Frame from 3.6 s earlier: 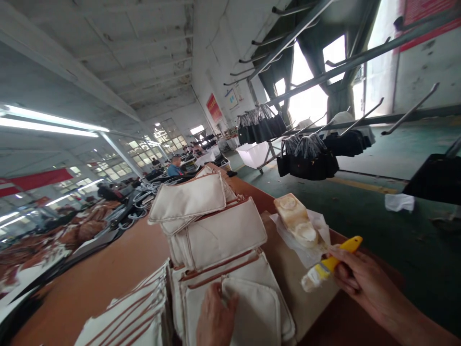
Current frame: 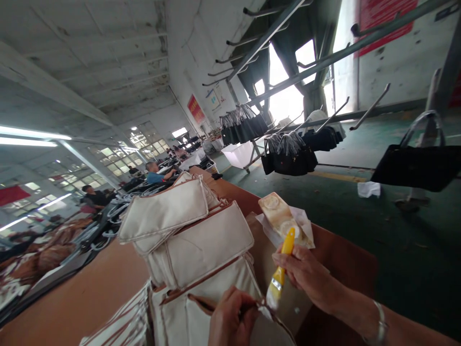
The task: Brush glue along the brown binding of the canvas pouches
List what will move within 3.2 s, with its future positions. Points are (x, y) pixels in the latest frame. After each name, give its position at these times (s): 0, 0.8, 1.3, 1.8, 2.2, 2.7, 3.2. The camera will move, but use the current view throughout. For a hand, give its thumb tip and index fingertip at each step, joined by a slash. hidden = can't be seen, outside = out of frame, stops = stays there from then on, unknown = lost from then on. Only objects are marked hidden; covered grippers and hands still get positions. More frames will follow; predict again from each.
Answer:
yellow-handled glue brush: (281, 269) (347, 228) (320, 246) (299, 261) (286, 270) (269, 257) (278, 258)
brown-trimmed canvas pouch: (249, 329) (264, 343) outside outside outside (282, 341) outside
left hand: (257, 306)/(254, 315) outside outside (234, 319)/(233, 323) (248, 310)/(248, 312) (260, 329)/(265, 325) (266, 335)/(268, 339)
right hand: (275, 253)/(279, 262) (346, 217)/(352, 229) unknown

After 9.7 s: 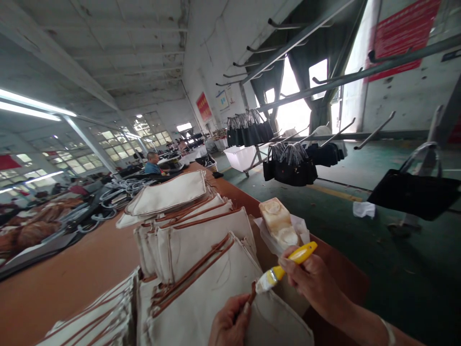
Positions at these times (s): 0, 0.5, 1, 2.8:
yellow-handled glue brush: (285, 268) (289, 272) (312, 264) (283, 256)
brown-trimmed canvas pouch: (274, 325) (281, 334) outside hidden
right hand: (284, 257)/(285, 263) (287, 255)/(289, 264) (314, 245)/(314, 255) (281, 244)/(283, 254)

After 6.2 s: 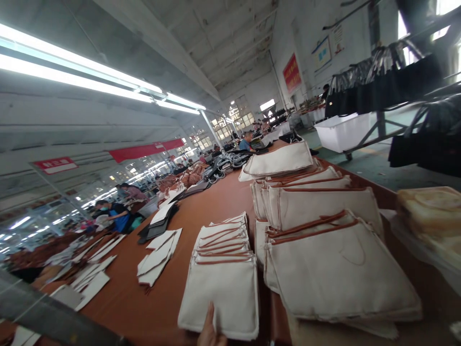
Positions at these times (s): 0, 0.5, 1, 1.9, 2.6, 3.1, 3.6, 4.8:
brown-trimmed canvas pouch: (220, 296) (220, 248) (247, 213) hidden hidden hidden hidden hidden
brown-trimmed canvas pouch: (339, 274) (339, 274) (328, 248) (381, 271) (401, 296) (407, 295) (332, 250) (332, 250)
left hand: (218, 298)/(225, 303) (226, 248)/(225, 244) (307, 220)/(305, 217) (405, 248)/(400, 257) (407, 273)/(394, 273) (387, 257)/(381, 262) (332, 222)/(315, 234) (391, 280)/(393, 283)

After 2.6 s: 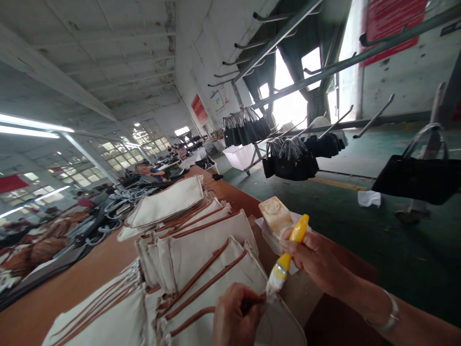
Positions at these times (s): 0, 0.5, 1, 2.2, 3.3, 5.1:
yellow-handled glue brush: (287, 258) (330, 242) (398, 224) (282, 274) (304, 286) hidden
brown-trimmed canvas pouch: (267, 327) (266, 327) (212, 320) (212, 320) (212, 320) hidden
brown-trimmed canvas pouch: hidden hidden hidden (265, 345) outside (247, 300)
left hand: (262, 303)/(257, 308) (248, 298)/(245, 307) (185, 307)/(182, 322) (258, 316)/(262, 314) outside (232, 275)/(234, 274)
right hand: (279, 242)/(282, 252) (330, 230)/(326, 241) (403, 207)/(401, 219) (278, 261)/(280, 268) (293, 291)/(294, 290) unknown

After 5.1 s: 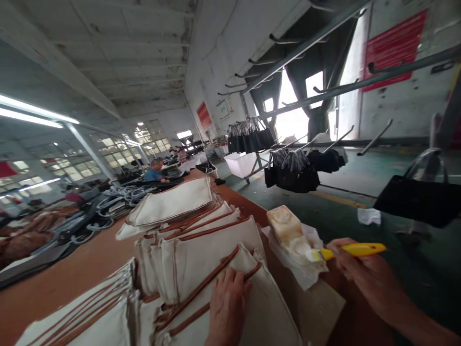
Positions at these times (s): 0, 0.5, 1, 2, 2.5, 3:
yellow-handled glue brush: hidden (316, 238) (333, 255) (323, 282) (378, 238) (380, 272)
brown-trimmed canvas pouch: (256, 315) (261, 319) (266, 320) outside outside outside
left hand: (244, 285)/(246, 283) (253, 283)/(253, 293) (256, 285)/(257, 282) (290, 330)/(286, 338) (309, 311)/(298, 318) outside/(175, 344)

